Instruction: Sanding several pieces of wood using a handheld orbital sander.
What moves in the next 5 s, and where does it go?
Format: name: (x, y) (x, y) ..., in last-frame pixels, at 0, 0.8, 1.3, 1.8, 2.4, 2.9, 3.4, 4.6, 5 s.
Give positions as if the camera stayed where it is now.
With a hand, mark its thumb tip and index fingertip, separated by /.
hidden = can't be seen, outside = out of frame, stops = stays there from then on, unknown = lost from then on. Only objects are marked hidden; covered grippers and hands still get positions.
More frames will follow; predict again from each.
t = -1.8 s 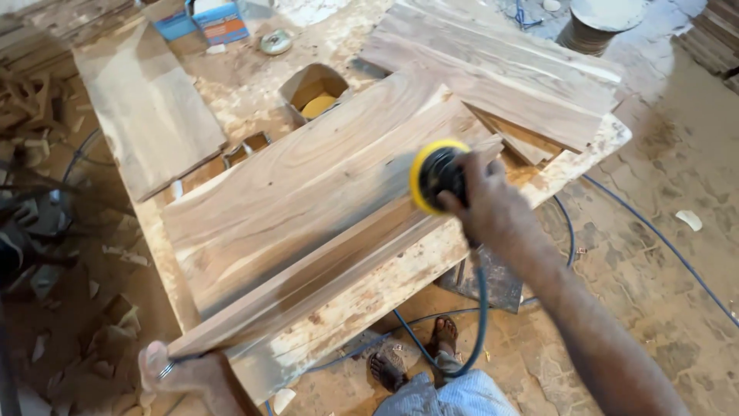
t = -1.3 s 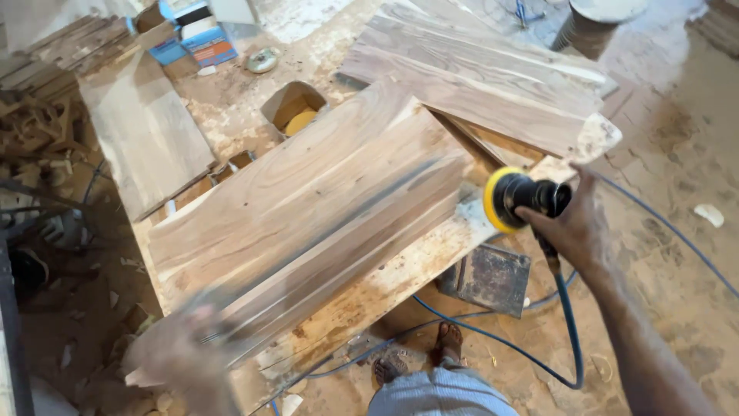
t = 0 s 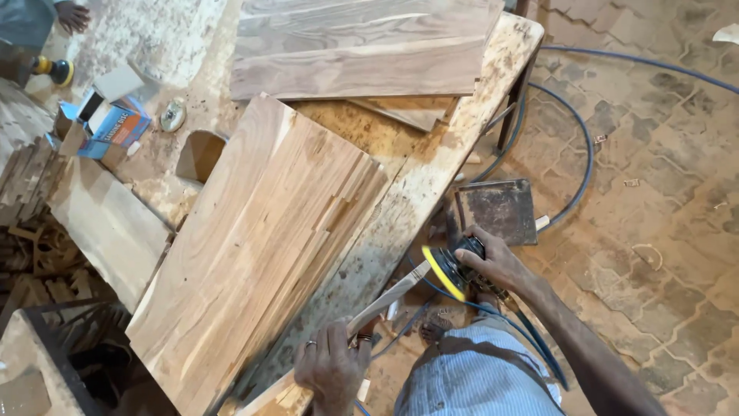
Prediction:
black and yellow orbital sander: (455, 268) (445, 269) (455, 277) (455, 272) (444, 276) (452, 263) (450, 269) (553, 271) (582, 281)
notched wooden plank with dark grain: (309, 364) (295, 367) (311, 368) (299, 370) (299, 389) (305, 384) (295, 380) (317, 383) (256, 316)
left hand: (370, 324)/(346, 325) (360, 319)/(340, 322) (368, 327)/(343, 327) (363, 327)/(341, 331) (372, 349)/(355, 354) (371, 365)/(356, 361) (361, 337)/(337, 341) (293, 409)/(282, 383) (197, 375)/(160, 331)
right hand: (458, 254)/(463, 244) (450, 256)/(450, 240) (462, 257)/(464, 254) (458, 252)/(462, 250) (429, 256)/(426, 234) (442, 255)/(442, 238) (456, 267)/(463, 250) (555, 267)/(591, 266) (587, 275)/(624, 283)

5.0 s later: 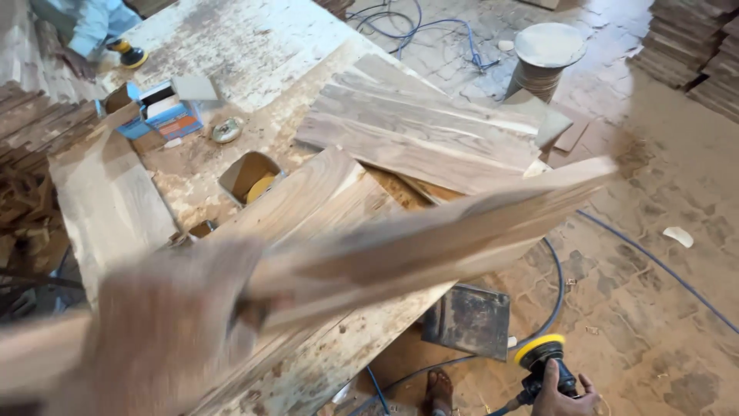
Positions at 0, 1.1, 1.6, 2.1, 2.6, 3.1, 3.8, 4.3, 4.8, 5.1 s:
black and yellow orbital sander: (545, 366) (562, 295) (343, 219) (332, 172) (337, 167) (338, 151) (348, 159) (304, 145) (305, 160) (276, 186)
notched wooden plank with dark grain: (318, 277) (402, 133) stops
left hand: (266, 305)/(256, 250) (428, 198)/(416, 185) (321, 196)/(315, 175) (330, 116)/(342, 122) (325, 107)/(337, 113) (334, 95)/(344, 99) (340, 101)/(348, 108) (295, 93)/(306, 96) (285, 106)/(300, 110) (251, 131)/(267, 133)
right hand: (551, 360)/(579, 377) (551, 294)/(599, 271) (342, 209)/(344, 192) (324, 166)/(318, 148) (337, 150)/(336, 139) (333, 143)/(328, 130) (343, 148)/(336, 132) (315, 152)/(310, 136) (301, 168)/(297, 150) (268, 187)/(260, 166)

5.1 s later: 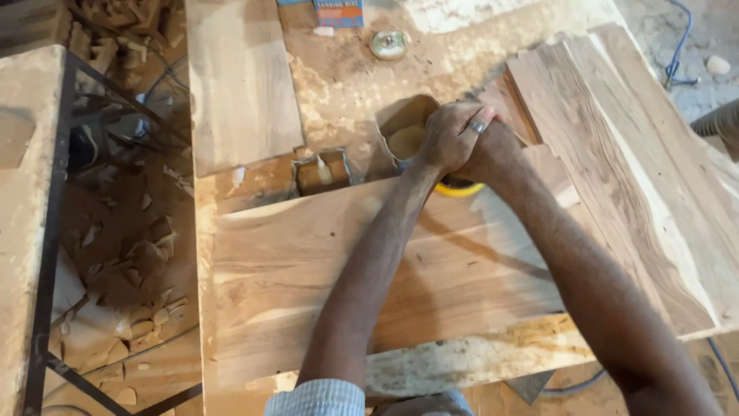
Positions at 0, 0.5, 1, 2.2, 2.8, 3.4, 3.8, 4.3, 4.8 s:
black and yellow orbital sander: (460, 178) (364, 183) (303, 200) (251, 211) (304, 222) (346, 223) (363, 222) (400, 211) (437, 183)
left hand: (488, 106)/(497, 115) (369, 116)/(384, 121) (290, 131)/(308, 132) (215, 162)/(237, 155) (293, 168)/(317, 163) (341, 173)/(362, 168) (365, 162)/(386, 160) (412, 150)/(426, 148) (459, 103)/(471, 106)
right hand: (436, 164)/(441, 136) (347, 164)/(351, 142) (290, 181)/(293, 160) (242, 197)/(254, 183) (297, 195)/(304, 182) (341, 193)/(348, 181) (355, 188)/(359, 169) (392, 179)/(398, 160) (432, 155)/(442, 135)

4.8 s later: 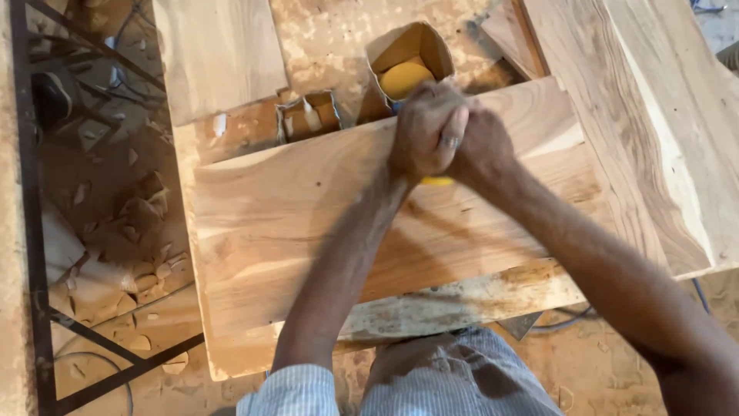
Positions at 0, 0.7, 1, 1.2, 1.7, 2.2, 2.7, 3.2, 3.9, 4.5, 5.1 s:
black and yellow orbital sander: (438, 171) (481, 149) (498, 147) (514, 142) (540, 154) (572, 194) (548, 140) (563, 176) (549, 192) (567, 200) (571, 232)
left hand: (462, 87)/(476, 88) (519, 89)/(529, 96) (541, 79)/(550, 83) (558, 67)/(562, 75) (598, 80)/(605, 87) (637, 138)/(639, 138) (606, 75)/(604, 80) (635, 119)/(634, 119) (607, 127)/(609, 129) (663, 176)/(657, 176) (666, 216)/(660, 216)
right hand: (433, 140)/(443, 118) (474, 124)/(488, 115) (482, 122)/(498, 101) (498, 117)/(515, 95) (528, 124)/(545, 110) (553, 167)/(560, 153) (542, 115)/(556, 107) (562, 161)/(574, 148) (539, 156)/(552, 144) (585, 175)/(595, 161) (568, 218)/(574, 207)

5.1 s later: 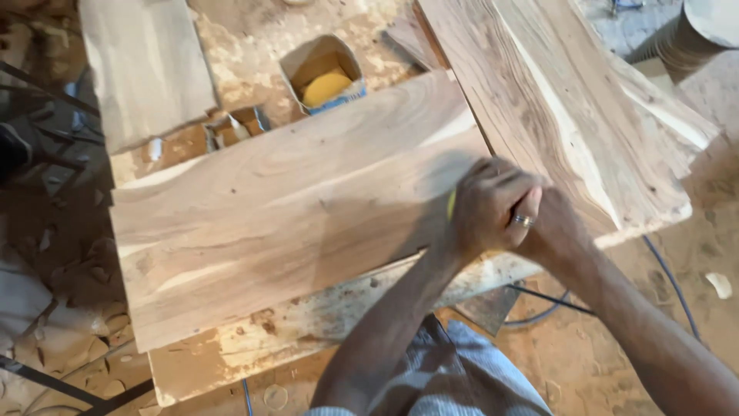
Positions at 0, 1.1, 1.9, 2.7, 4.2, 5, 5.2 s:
black and yellow orbital sander: (473, 208) (320, 210) (178, 277) (456, 173) (218, 324) (460, 233) (483, 185)
left hand: (530, 180)/(533, 182) (314, 148)/(326, 146) (130, 244)/(155, 226) (487, 118)/(495, 118) (165, 291)/(190, 272) (482, 176)/(493, 171) (471, 197)/(460, 165)
right hand: (480, 197)/(484, 186) (316, 189)/(316, 163) (168, 266)/(172, 259) (436, 165)/(444, 154) (203, 314)/(206, 302) (447, 220)/(467, 180) (466, 177)/(466, 149)

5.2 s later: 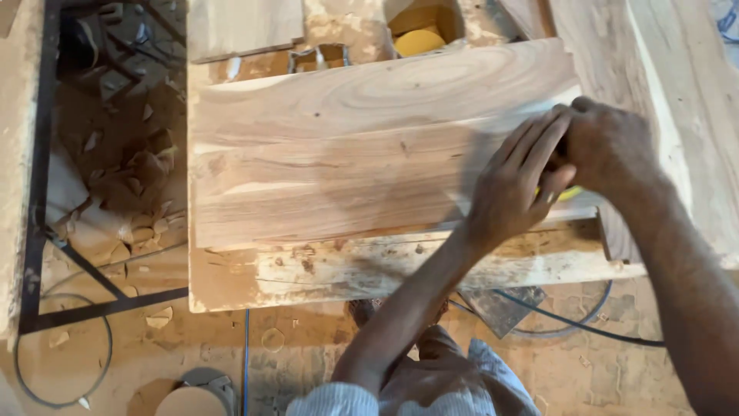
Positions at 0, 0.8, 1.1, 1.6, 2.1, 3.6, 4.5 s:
black and yellow orbital sander: (560, 171) (321, 137) (239, 149) (237, 163) (414, 146) (328, 186) (248, 204)
notched light wooden plank with small knots: (393, 150) (393, 150) (376, 148) (381, 154) (377, 155) (372, 148) (393, 143)
left hand: (563, 169)/(560, 136) (281, 198)/(253, 171) (242, 209)/(236, 196) (229, 213)/(238, 190) (242, 210)/(232, 193) (258, 215)/(241, 200) (233, 222)/(268, 202)
right hand: (544, 160)/(551, 132) (304, 118)/(310, 110) (216, 133)/(222, 125) (213, 150)/(221, 143) (403, 132)/(412, 120) (323, 182)/(327, 169) (237, 228)/(251, 198)

